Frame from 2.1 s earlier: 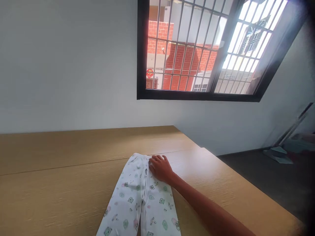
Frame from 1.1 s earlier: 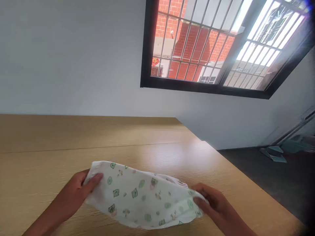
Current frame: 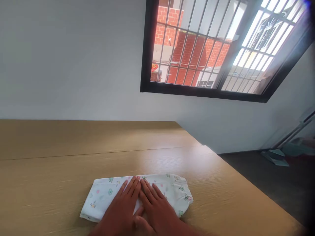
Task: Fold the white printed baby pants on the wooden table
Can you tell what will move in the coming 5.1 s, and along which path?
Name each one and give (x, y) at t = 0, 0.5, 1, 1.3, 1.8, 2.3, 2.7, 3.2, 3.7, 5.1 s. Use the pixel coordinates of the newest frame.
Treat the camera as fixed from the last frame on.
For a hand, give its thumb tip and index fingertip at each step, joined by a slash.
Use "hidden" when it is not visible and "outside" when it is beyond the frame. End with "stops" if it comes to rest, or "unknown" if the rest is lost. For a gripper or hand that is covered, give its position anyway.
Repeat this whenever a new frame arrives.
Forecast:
white printed baby pants: (138, 195) (138, 191) (141, 189) (141, 190) (161, 198) (137, 200) (131, 203) (133, 205) (135, 208) (126, 201)
left hand: (142, 203)/(143, 182) (118, 197)/(118, 175) (105, 194)/(110, 176) (99, 189)/(105, 180) (113, 202)/(118, 199) (114, 202)/(119, 207) (113, 201)/(120, 202) (111, 200)/(119, 196) (113, 195)/(119, 189) (124, 219)/(137, 196)
right hand: (136, 217)/(136, 185) (159, 176)/(158, 163) (171, 175)/(171, 169) (172, 176)/(172, 172) (191, 166)/(186, 166) (145, 175)/(146, 151) (139, 206)/(129, 198) (127, 212)/(126, 200) (125, 192)/(121, 185) (140, 224)/(129, 202)

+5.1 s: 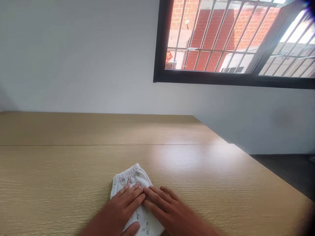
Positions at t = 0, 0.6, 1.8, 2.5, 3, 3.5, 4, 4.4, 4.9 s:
white printed baby pants: (138, 200) (135, 201) (143, 199) (141, 218) (144, 216) (143, 212) stops
left hand: (136, 219)/(150, 196) outside/(135, 229) (133, 198)/(128, 185) (133, 201)/(133, 199) (127, 207)/(135, 200) (143, 230)/outside (137, 226)/outside (134, 225)/outside (136, 230)/outside
right hand: (153, 229)/(141, 201) (150, 222)/(149, 225) (157, 190)/(159, 197) (159, 203)/(153, 195) (160, 195)/(158, 192) (154, 227)/outside (153, 227)/outside (153, 235)/outside (153, 235)/outside

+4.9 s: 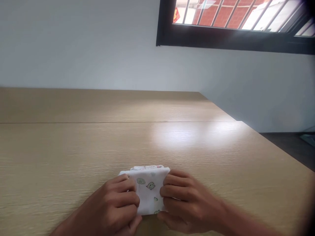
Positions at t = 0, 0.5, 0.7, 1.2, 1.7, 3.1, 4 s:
white printed baby pants: (147, 191) (147, 192) (147, 192) (148, 191) (145, 193) (147, 198) (147, 198)
left hand: (140, 207)/(134, 223) (141, 205)/(133, 222) (140, 205)/(132, 222) (133, 193)/(132, 207) (132, 206)/(128, 211) (137, 190)/(149, 182) (135, 187)/(150, 182)
right hand: (159, 212)/(170, 214) (157, 223)/(163, 205) (157, 224)/(162, 204) (165, 208)/(183, 217) (161, 214)/(164, 207) (160, 213)/(160, 208) (156, 206)/(146, 171)

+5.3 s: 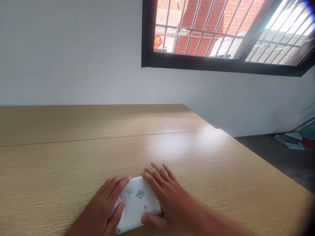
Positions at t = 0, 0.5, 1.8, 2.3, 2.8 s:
white printed baby pants: (137, 203) (142, 215) (145, 208) (146, 196) (147, 179)
left hand: (120, 201)/(132, 181) (129, 216)/(133, 211) unknown
right hand: (143, 224)/(141, 177) outside/(143, 202) (148, 235)/(155, 227) unknown

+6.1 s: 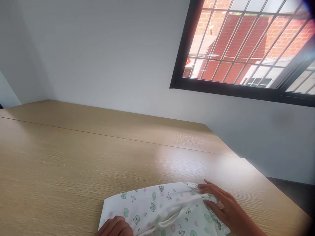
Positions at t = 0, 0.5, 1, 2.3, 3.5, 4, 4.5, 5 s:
white printed baby pants: (165, 213) (178, 212) (168, 190) (151, 192) (143, 194) (144, 197) (165, 199) (156, 191)
right hand: (204, 198)/(199, 192) (211, 191)/(211, 192) (215, 173)/(213, 176) unknown

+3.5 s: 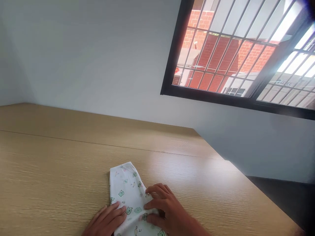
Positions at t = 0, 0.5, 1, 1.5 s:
white printed baby pants: (133, 206) (134, 211) (155, 214) (147, 202)
right hand: (146, 221)/(144, 209) (149, 220)/(149, 217) (168, 187)/(162, 184) (154, 210)/(148, 201)

